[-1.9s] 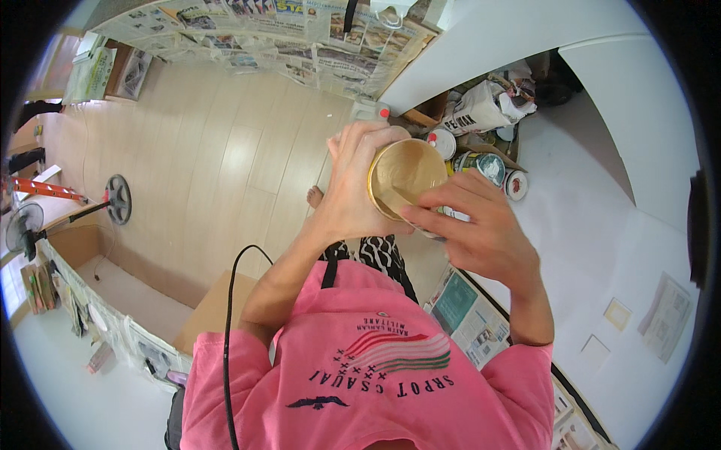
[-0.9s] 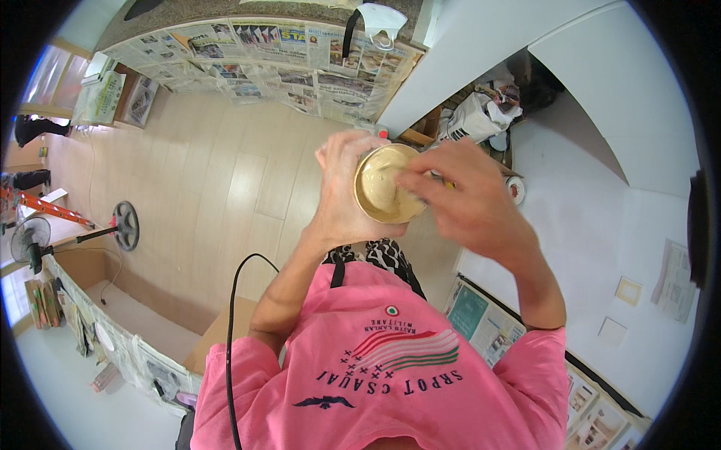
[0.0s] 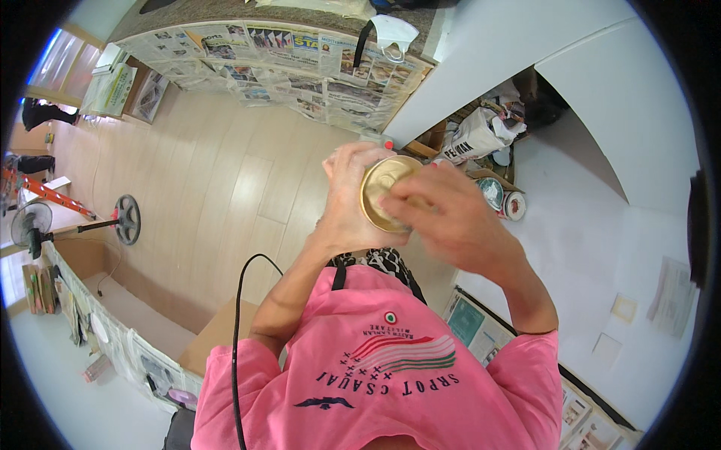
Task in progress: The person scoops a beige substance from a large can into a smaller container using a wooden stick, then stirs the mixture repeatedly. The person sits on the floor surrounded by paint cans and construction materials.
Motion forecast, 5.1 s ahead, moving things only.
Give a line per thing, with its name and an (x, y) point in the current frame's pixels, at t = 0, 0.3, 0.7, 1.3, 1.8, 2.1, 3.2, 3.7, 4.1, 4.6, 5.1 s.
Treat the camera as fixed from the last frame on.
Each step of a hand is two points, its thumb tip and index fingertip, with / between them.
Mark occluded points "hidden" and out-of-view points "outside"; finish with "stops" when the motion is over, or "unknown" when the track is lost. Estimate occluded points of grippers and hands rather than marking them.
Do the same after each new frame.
small yellow cup of beige paste: (391, 193) (388, 188) (376, 178) (393, 176) (407, 172) (404, 169) (403, 171) (367, 170) (362, 186) stops
flat wooden stirring stick: (389, 197) (410, 180) (399, 180) (423, 183) (410, 193) (423, 185) (416, 169) (372, 147) (361, 175) stops
large green and yellow Boysen can with beige lid: hidden hidden hidden hidden hidden hidden hidden (397, 171) (397, 171) (388, 177) (377, 178)
left hand: (400, 226)/(391, 154) (395, 220)/(383, 152) (393, 215)/(379, 146) (403, 210)/(391, 141) (412, 210)/(407, 135) (409, 206)/(403, 131) (408, 203)/(400, 134) (383, 182)/(361, 152) (371, 190)/(356, 178) (369, 187)/(355, 178) (367, 188)/(350, 180)
right hand: (419, 224)/(401, 211) (433, 203)/(424, 184) (416, 197)/(412, 186) (449, 199)/(440, 190) (438, 206)/(422, 191) (444, 204)/(428, 187) (435, 181)/(424, 168) (436, 139)/(439, 128) (407, 175)/(409, 171) (397, 179)/(403, 177) (380, 185)/(390, 180)

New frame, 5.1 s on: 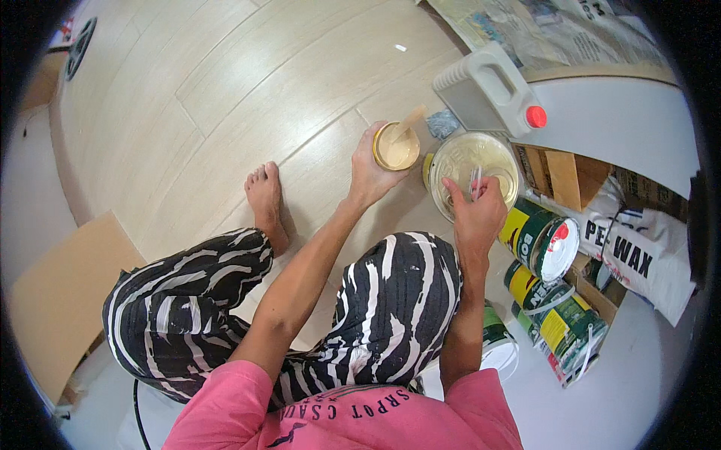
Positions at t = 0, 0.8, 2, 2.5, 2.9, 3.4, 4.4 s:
small yellow cup of beige paste: (395, 146) (367, 138) (368, 134) (371, 135) (369, 136) (371, 137) (378, 140)
flat wooden stirring stick: (408, 125) (373, 119) (376, 113) (377, 118) (375, 120) (378, 118) (387, 118)
large green and yellow Boysen can with beige lid: (473, 174) (400, 150) (397, 138) (395, 142) (392, 143) (394, 145) (410, 143)
left hand: (410, 165)/(385, 123) (383, 155)/(357, 123) (383, 150)/(356, 119) (386, 148)/(362, 122) (384, 148)/(359, 122) (387, 150)/(361, 123) (394, 154)/(368, 124)
right hand: (446, 182)/(474, 188) (399, 147)/(406, 147) (377, 138)/(386, 139) (377, 142)/(386, 143) (372, 142)/(384, 143) (377, 145)/(382, 143) (395, 146)/(402, 143)

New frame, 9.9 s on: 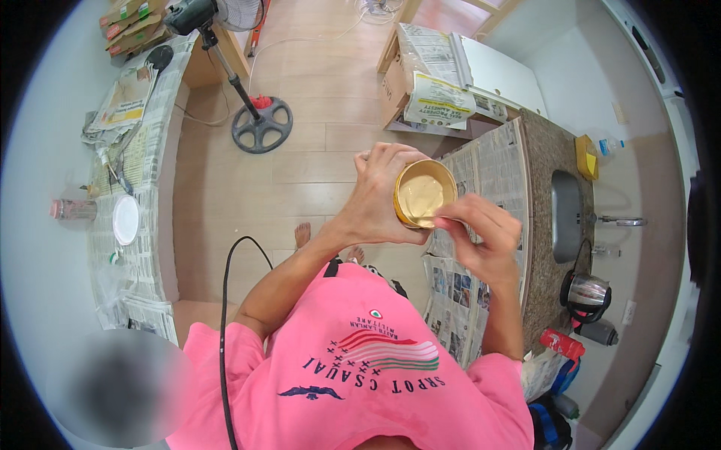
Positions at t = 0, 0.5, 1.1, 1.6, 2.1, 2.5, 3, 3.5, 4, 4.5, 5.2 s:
small yellow cup of beige paste: (425, 193) (425, 188) (422, 193) (422, 192) (426, 194) (420, 196) (408, 197) (409, 196) (411, 196) (405, 195) (402, 195)
flat wooden stirring stick: (434, 218) (432, 206) (449, 195) (426, 213) (433, 211) (436, 182) (411, 176) (414, 215) (416, 210) (409, 206) (405, 208)
left hand: (422, 231)/(427, 164) (419, 225)/(426, 157) (416, 225)/(424, 159) (417, 228)/(426, 161) (421, 229)/(428, 162) (415, 233)/(422, 162) (406, 232)/(417, 165) (403, 230)/(414, 164) (405, 235)/(412, 164) (399, 230)/(407, 161) (400, 234)/(403, 161)
right hand: (440, 218)/(441, 211) (451, 203)/(450, 196) (453, 202)/(455, 193) (434, 216)/(438, 211) (443, 212)/(444, 207) (446, 193)/(445, 188) (414, 191)/(420, 180) (427, 212)/(426, 205) (422, 214)/(420, 208) (424, 201)/(421, 195) (420, 205)/(421, 200)

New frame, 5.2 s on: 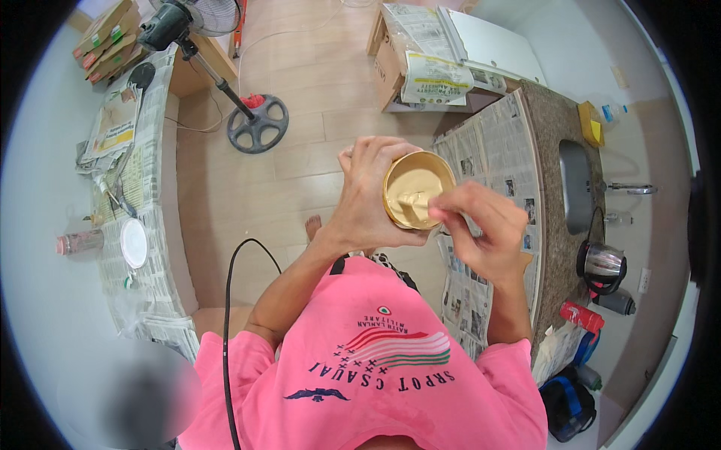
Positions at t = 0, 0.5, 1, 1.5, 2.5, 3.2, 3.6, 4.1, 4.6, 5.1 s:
small yellow cup of beige paste: (418, 190) (423, 194) (421, 196) (419, 214) (415, 214) (429, 208) (436, 216) (441, 221) (447, 219) (453, 214)
flat wooden stirring stick: (426, 207) (426, 213) (443, 216) (450, 208) (428, 225) (455, 222) (455, 219) (458, 241) (450, 229) (477, 221)
left hand: (419, 230)/(416, 155) (424, 232)/(425, 161) (421, 229)/(424, 159) (421, 244)/(426, 175) (416, 241)/(422, 176) (430, 224)/(426, 169) (442, 236)/(437, 180) (442, 246)/(444, 185) (450, 248)/(449, 182) (458, 228)/(455, 174)
right hand: (440, 202)/(442, 198) (432, 211)/(433, 204) (448, 216)/(450, 204) (454, 223)/(456, 211) (439, 229)/(441, 220) (469, 217)/(466, 220) (463, 216)/(461, 213) (470, 240)/(471, 234) (464, 243)/(463, 229) (489, 227)/(495, 219)

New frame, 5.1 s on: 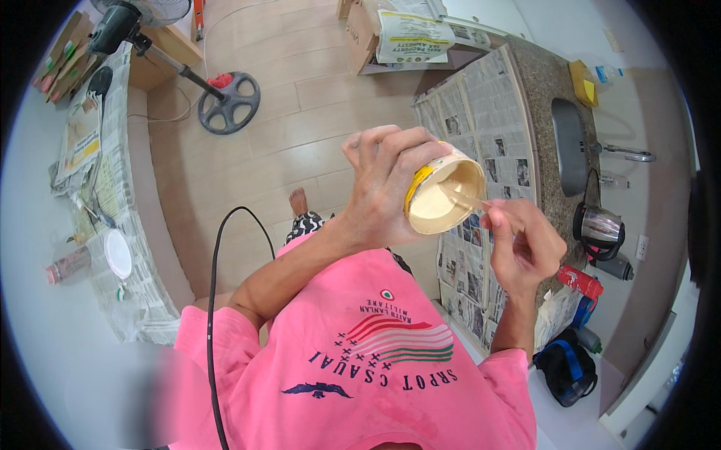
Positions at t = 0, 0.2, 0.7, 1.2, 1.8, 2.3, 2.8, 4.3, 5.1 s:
small yellow cup of beige paste: (445, 193) (436, 185) (441, 181) (452, 178) (441, 190) (445, 212) (451, 306) (399, 346) (404, 325)
flat wooden stirring stick: (473, 201) (462, 196) (521, 193) (523, 190) (457, 184) (452, 250) (478, 318) (405, 339) (411, 320)
left hand: (451, 207)/(445, 149) (437, 198)/(434, 142) (440, 211)/(435, 138) (447, 212)/(445, 131) (439, 225)/(442, 148) (442, 244)/(449, 176) (443, 324)/(458, 288) (399, 352)/(401, 338) (404, 331)/(407, 318)
right hand: (488, 208)/(494, 199) (482, 189)/(472, 188) (554, 197)/(542, 188) (548, 197)/(544, 192) (464, 185)/(463, 179) (459, 248)/(459, 242) (480, 321)/(485, 321) (416, 354)/(417, 352) (415, 336)/(418, 342)

